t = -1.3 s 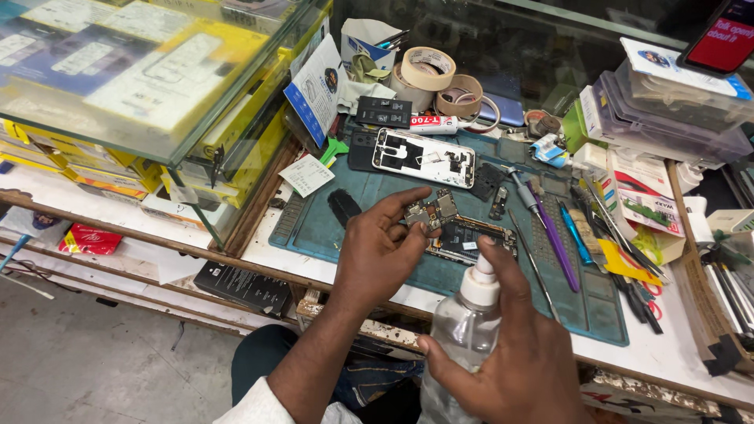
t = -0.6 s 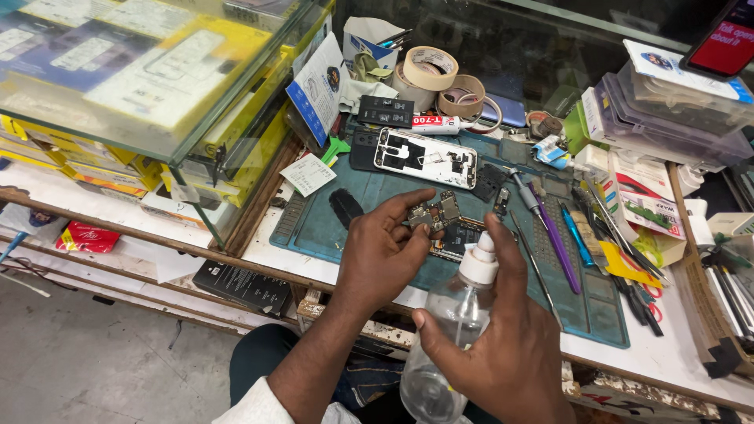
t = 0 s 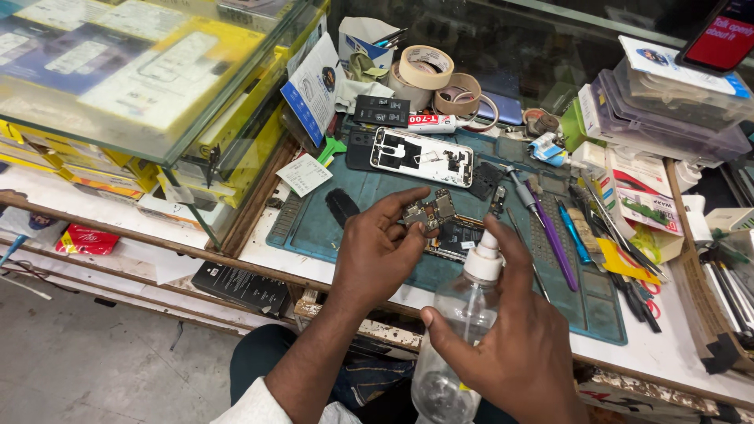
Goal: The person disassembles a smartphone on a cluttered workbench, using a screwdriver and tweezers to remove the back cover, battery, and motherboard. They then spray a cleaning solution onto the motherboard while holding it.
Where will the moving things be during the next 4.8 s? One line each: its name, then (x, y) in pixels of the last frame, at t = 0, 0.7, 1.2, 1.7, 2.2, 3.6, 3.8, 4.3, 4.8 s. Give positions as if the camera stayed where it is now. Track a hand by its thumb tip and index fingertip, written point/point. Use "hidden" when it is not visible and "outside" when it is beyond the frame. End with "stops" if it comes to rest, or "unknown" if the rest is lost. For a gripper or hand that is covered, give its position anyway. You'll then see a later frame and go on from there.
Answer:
clear plastic spray bottle: (461, 333) (457, 337) (456, 335) (454, 331) (449, 337) (565, 296) (567, 276) (541, 256) (548, 264)
right hand: (432, 315)/(495, 217) (425, 333)/(472, 226) (423, 337)/(479, 237) (424, 340)/(479, 242) (424, 328)/(464, 238) (520, 296)/(704, 265) (529, 282)/(693, 237) (561, 269)/(627, 182) (568, 279)/(656, 202)

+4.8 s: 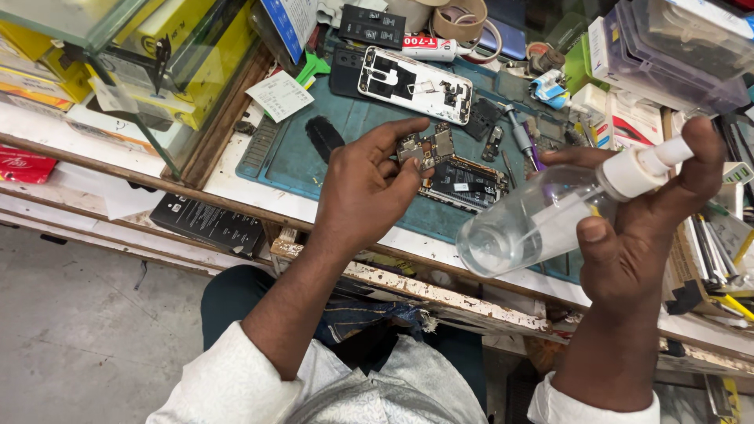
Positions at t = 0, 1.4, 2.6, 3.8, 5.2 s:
clear plastic spray bottle: (560, 210) (599, 234) (424, 282) (412, 284) (411, 278)
right hand: (583, 227)/(698, 143) (614, 263)/outside (452, 261)/(511, 176) (429, 251)/(487, 180) (435, 242)/(490, 178)

